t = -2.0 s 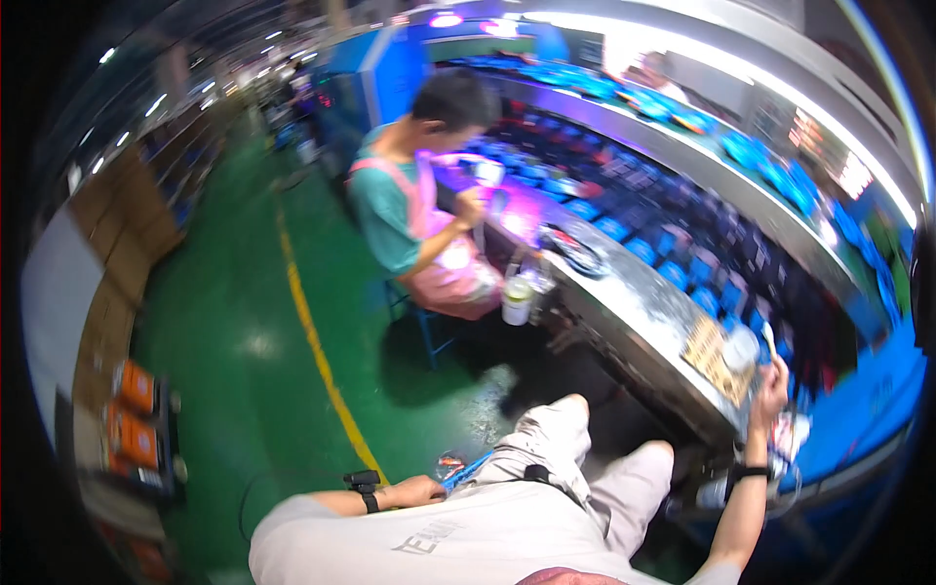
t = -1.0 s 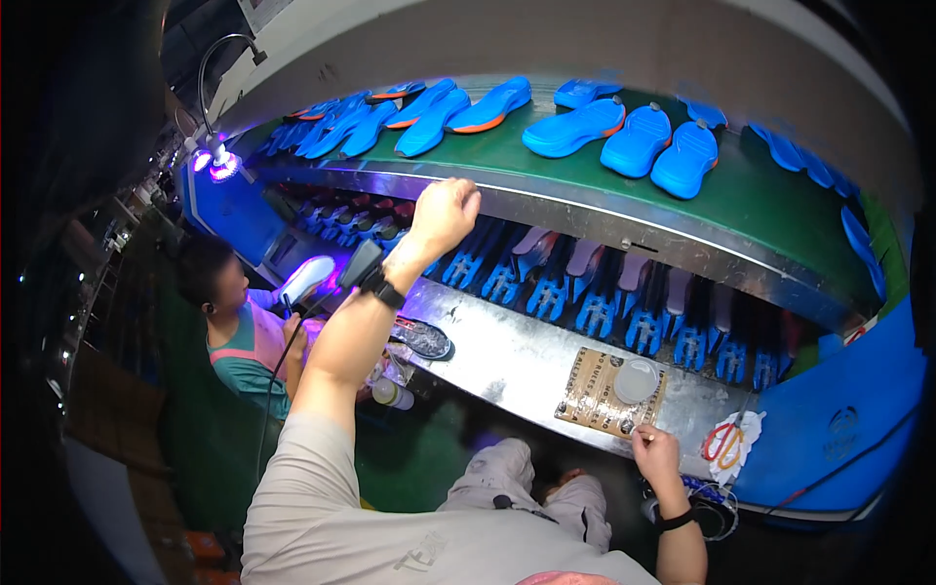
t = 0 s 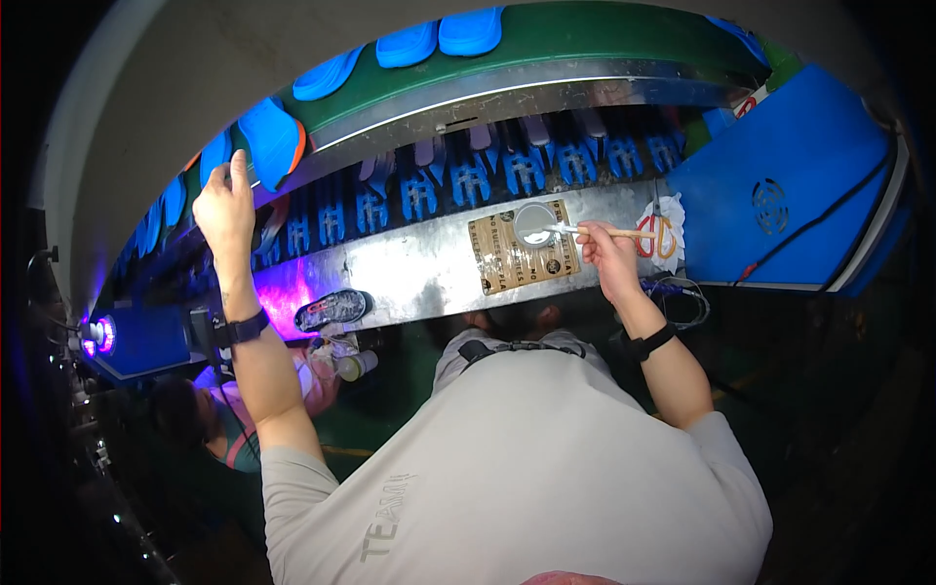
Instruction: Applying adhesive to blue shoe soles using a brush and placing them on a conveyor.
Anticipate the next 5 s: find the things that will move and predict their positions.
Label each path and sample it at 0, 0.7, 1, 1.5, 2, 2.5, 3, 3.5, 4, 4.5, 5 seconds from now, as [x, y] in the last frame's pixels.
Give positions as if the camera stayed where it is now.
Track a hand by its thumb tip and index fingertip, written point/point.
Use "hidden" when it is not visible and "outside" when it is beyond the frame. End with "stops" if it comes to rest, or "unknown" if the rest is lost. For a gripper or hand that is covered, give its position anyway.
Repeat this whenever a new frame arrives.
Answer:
wooden-handled glue brush: [603, 231] [557, 216] [568, 205] [571, 217] [541, 218] [528, 234] [539, 270] [540, 278] [535, 274] [573, 255] [569, 253]
blue and orange shoe sole: [269, 142] [291, 165] [286, 165] [340, 236] [421, 260] [427, 263] [408, 258] [396, 260] [393, 264] hidden hidden
left hand: [252, 155]/[244, 161] [261, 217]/[308, 174] [268, 209]/[311, 166] [357, 295]/[363, 235] [434, 330]/[430, 266] [437, 337]/[439, 267] [424, 334]/[421, 260] [424, 338]/[407, 261] [405, 326]/[408, 269] [209, 121]/[259, 83] [218, 163]/[219, 176]
right hand: [591, 226]/[581, 227] [548, 220]/[549, 218] [553, 211]/[553, 208] [561, 223]/[557, 215] [525, 224]/[508, 210] [512, 243]/[496, 230] [521, 280]/[506, 271] [522, 295]/[505, 289] [525, 282]/[509, 279] [570, 257]/[557, 246] [553, 255]/[546, 249]

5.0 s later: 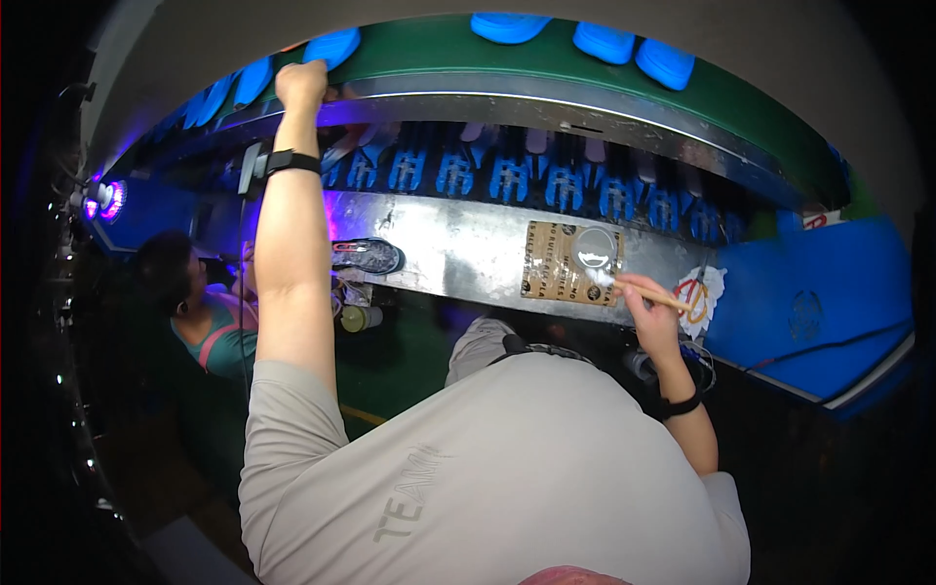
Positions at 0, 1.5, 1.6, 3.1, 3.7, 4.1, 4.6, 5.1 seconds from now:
wooden-handled glue brush: [641, 291] [607, 263] [606, 267] [651, 290] [657, 299] [631, 254] [626, 250] [638, 249]
blue and orange shoe sole: [333, 48] [511, 299] [509, 295] [443, 141] hidden hidden hidden hidden
blue and orange shoe sole: hidden [305, 35] [305, 35] [305, 35] [339, 56] [361, 71] [355, 112] [408, 170]
left hand: [322, 60]/[316, 74] [490, 324]/[513, 273] [489, 323]/[511, 271] [412, 145]/[458, 110] [345, 8]/[347, 4] [359, 81]/[349, 62] [308, 147]/[350, 130] [421, 234]/[432, 166]
right hand: [628, 287]/[621, 279] [589, 264]/[580, 251] [589, 267]/[581, 254] [644, 292]/[631, 274] [650, 298]/[643, 284] [619, 254]/[619, 250] [615, 252]/[615, 244] [619, 246]/[609, 234]

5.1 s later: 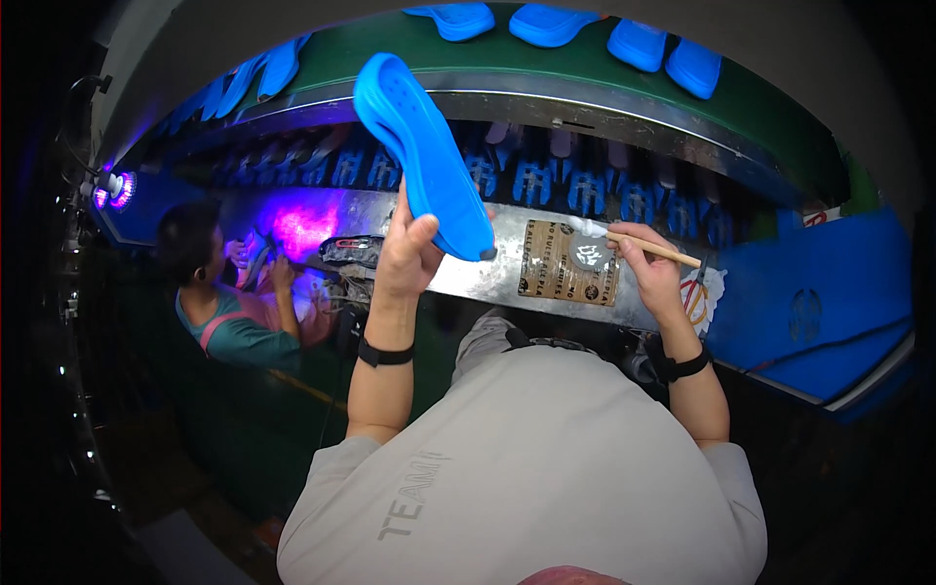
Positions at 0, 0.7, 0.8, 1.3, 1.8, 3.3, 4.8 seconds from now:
wooden-handled glue brush: [641, 243] [611, 229] [610, 239] [628, 233] [613, 279] [623, 271] [628, 247]
blue and orange shoe sole: [424, 158] [508, 228] [502, 222] [520, 225] [499, 220] hidden hidden
blue and orange shoe sole: [281, 66] [281, 66] [281, 66] [281, 66] [281, 66] [281, 66] [491, 307]
left hand: [434, 221]/[444, 160] [508, 298]/[513, 229] [501, 294]/[509, 230] [519, 297]/[527, 239] [499, 293]/[512, 230] [324, 5]/outside [442, 290]/[506, 275]
right hand: [623, 240]/[612, 229] [597, 230]/[586, 214] [594, 243]/[581, 227] [609, 234]/[598, 216] [595, 281]/[583, 270] [615, 272]/[604, 259] [616, 248]/[616, 243]

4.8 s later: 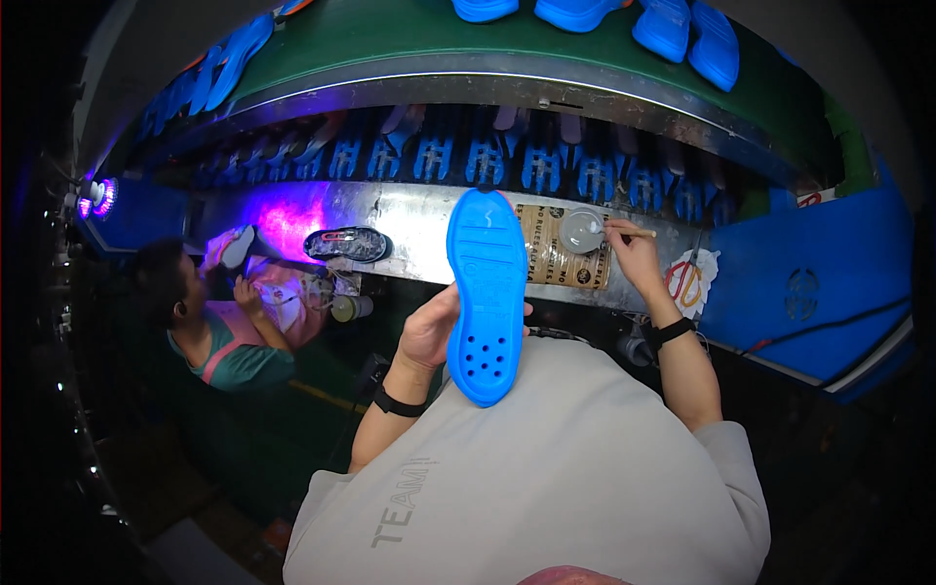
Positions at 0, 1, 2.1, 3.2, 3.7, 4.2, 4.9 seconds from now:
wooden-handled glue brush: [622, 230] [621, 223] [642, 250] [630, 239] [623, 227] [629, 229] [606, 217]
blue and orange shoe sole: [487, 297] [505, 275] [461, 211] hidden hidden hidden hidden
blue and orange shoe sole: [295, 6] [295, 6] hidden hidden [320, 69] [358, 126] [501, 236]
left hand: [436, 282]/[501, 263] [489, 288]/[513, 252] [437, 224]/[459, 183] [319, 36]/[316, 38] [303, 104]/[312, 102] [330, 155]/[385, 113] [484, 282]/[489, 211]
right hand: [610, 231]/[609, 226] [604, 224]/[592, 211] [637, 252]/[618, 242] [618, 238]/[617, 235] [610, 226]/[608, 223] [614, 229]/[607, 221] [588, 221]/[576, 206]

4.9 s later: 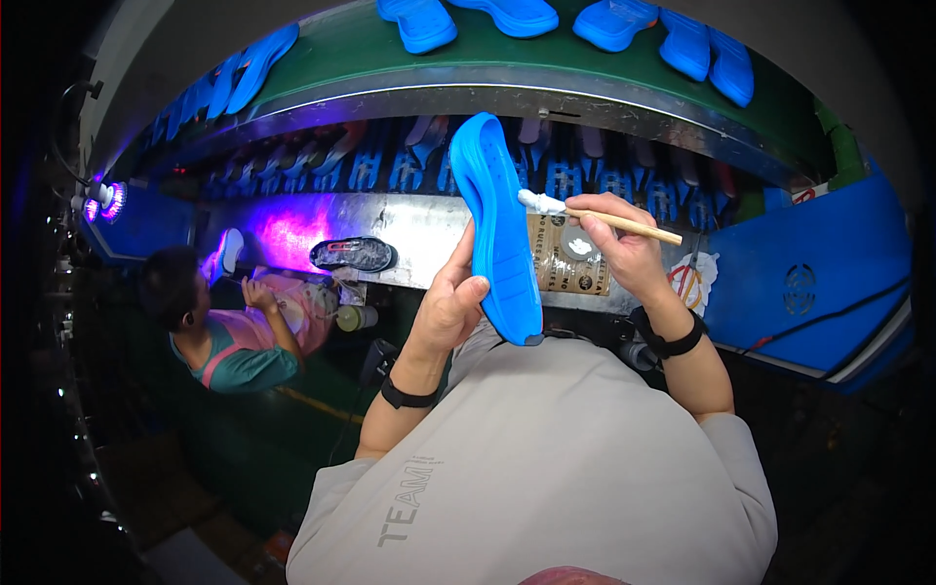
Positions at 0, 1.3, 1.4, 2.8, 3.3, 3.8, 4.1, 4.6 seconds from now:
wooden-handled glue brush: [600, 216] [635, 242] [631, 241] [630, 247] [611, 231] [624, 229] [601, 228] [610, 225]
blue and orange shoe sole: [499, 230] [440, 210] [437, 207] hidden hidden hidden hidden hidden
blue and orange shoe sole: [260, 67] [260, 67] [260, 67] [260, 96] [418, 268] [483, 282] [502, 284] [501, 278]
left hand: [485, 279]/[489, 216] [398, 234]/[471, 213] [394, 236]/[465, 214] [228, 113]/[232, 112] [335, 202]/[355, 195] [464, 299]/[487, 263] [481, 299]/[503, 261] [481, 292]/[507, 256]
right hand: [583, 221]/[572, 208] [632, 242]/[613, 230] [628, 241]/[610, 230] [616, 242]/[612, 238] [600, 236]/[600, 233] [609, 229]/[600, 223] [585, 233]/[574, 222] [593, 233]/[579, 220]

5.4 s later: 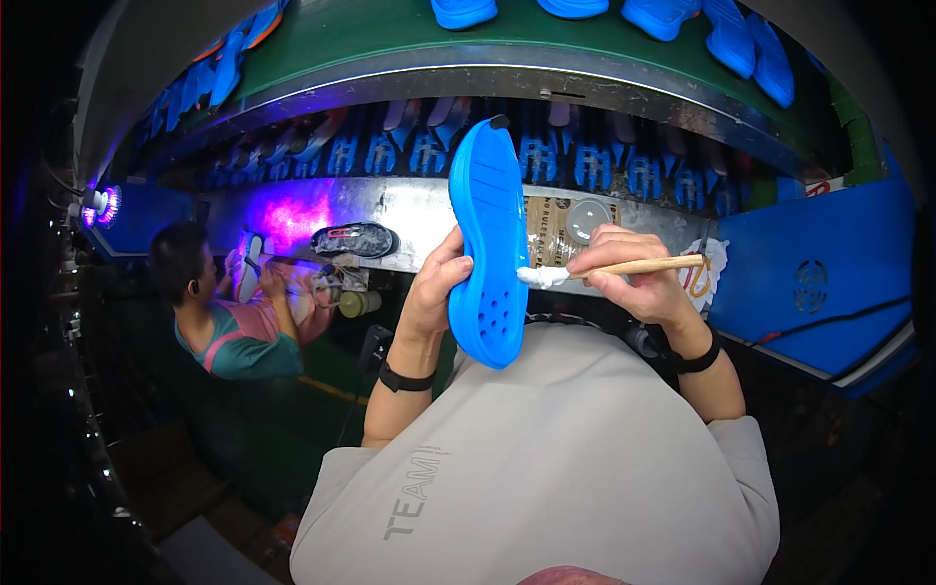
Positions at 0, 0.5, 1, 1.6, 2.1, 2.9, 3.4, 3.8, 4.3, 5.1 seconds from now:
wooden-handled glue brush: [611, 269] [623, 253] [637, 252] [655, 250] [634, 224] [635, 225] [618, 213] [600, 192] [621, 237] [623, 244]
blue and orange shoe sole: [490, 243] [434, 224] [350, 89] hidden hidden hidden hidden hidden hidden hidden
blue and orange shoe sole: [265, 25] [265, 25] hidden hidden hidden [321, 104] [425, 177] [493, 210] [498, 191] [500, 191]
left hand: [470, 262]/[493, 218] [408, 238]/[463, 207] [313, 64]/[369, 31] [265, 75]/[284, 67] [307, 53]/[301, 47] [282, 145]/[335, 106] [439, 253]/[439, 178] [497, 298]/[488, 202] [494, 284]/[502, 194] [488, 287]/[495, 192]
right hand: [594, 277]/[577, 270] [629, 263]/[598, 253] [639, 258]/[615, 246] [648, 249]/[636, 240] [621, 224]/[617, 221] [620, 222]/[619, 217] [605, 216]/[591, 203] [585, 194]/[568, 178] [597, 243]/[586, 230] [602, 250]/[589, 236]

